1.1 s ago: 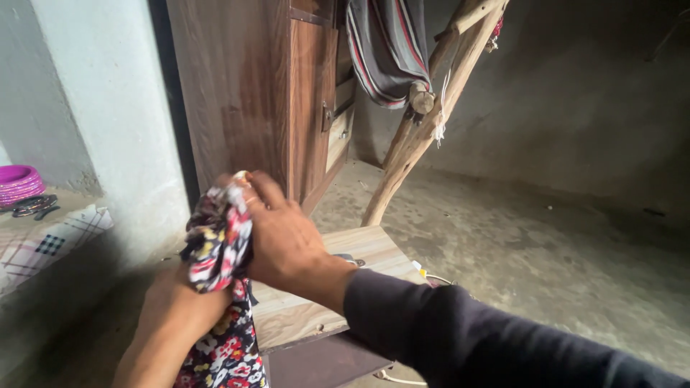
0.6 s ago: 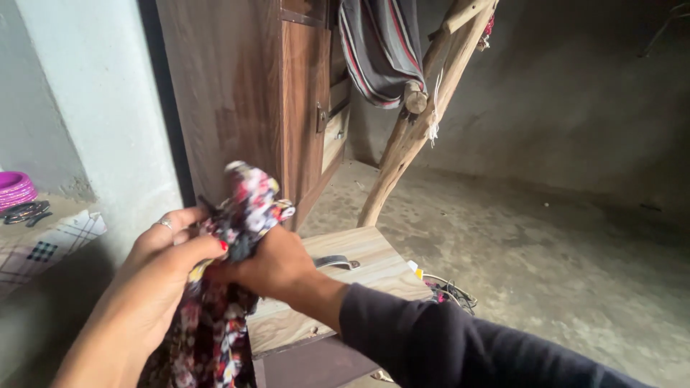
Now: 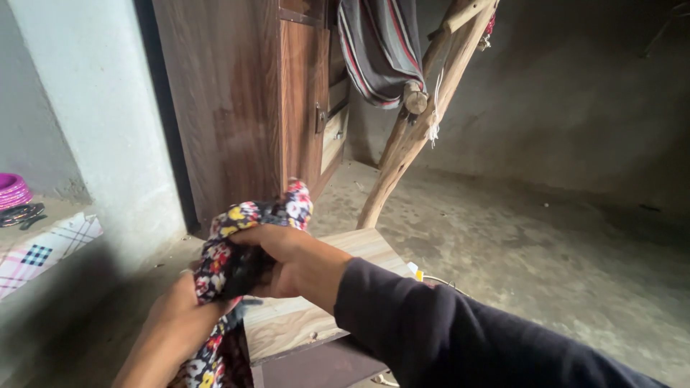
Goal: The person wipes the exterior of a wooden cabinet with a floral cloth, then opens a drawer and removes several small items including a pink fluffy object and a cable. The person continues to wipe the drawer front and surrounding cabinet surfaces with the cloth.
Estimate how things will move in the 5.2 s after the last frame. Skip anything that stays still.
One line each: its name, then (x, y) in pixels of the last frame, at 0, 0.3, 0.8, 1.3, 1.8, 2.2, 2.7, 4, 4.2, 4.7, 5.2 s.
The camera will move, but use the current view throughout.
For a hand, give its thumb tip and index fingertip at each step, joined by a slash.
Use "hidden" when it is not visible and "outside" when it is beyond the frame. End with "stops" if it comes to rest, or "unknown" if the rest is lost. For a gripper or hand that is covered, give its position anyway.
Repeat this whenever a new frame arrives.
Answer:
black floral cloth: (224, 264) (190, 284) (171, 307) (178, 249) (207, 201) (191, 230) (237, 198) (202, 268) (233, 259) (230, 272) (235, 263)
left hand: (237, 295)/(215, 278) (169, 321)/(162, 287) (150, 315)/(134, 291) (155, 244)/(140, 189) (244, 297)/(224, 279) (191, 272)/(192, 260) (173, 210)/(166, 220) (189, 257)/(206, 250) (226, 263)/(143, 192) (237, 296)/(233, 268) (233, 273)/(235, 259)
right hand: (233, 235)/(232, 246) (205, 289)/(232, 287) (182, 333)/(213, 240) (159, 308)/(220, 187) (240, 125)/(220, 134) (226, 211)/(210, 243) (250, 210)/(278, 175) (228, 301)/(208, 216) (255, 282)/(243, 218) (252, 285)/(215, 215) (253, 289)/(207, 249)

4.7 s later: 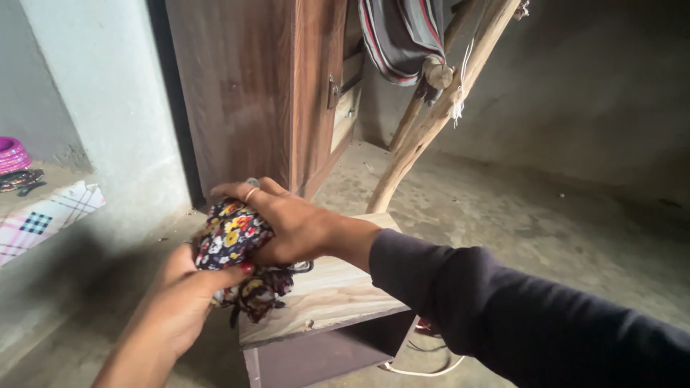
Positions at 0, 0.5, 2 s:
black floral cloth: (237, 250) (242, 241) (276, 216)
left hand: (243, 274)/(240, 246) (240, 251)/(243, 237) (239, 286)/(237, 263)
right hand: (259, 264)/(222, 190) (260, 268)/(214, 225) (277, 253)/(259, 211)

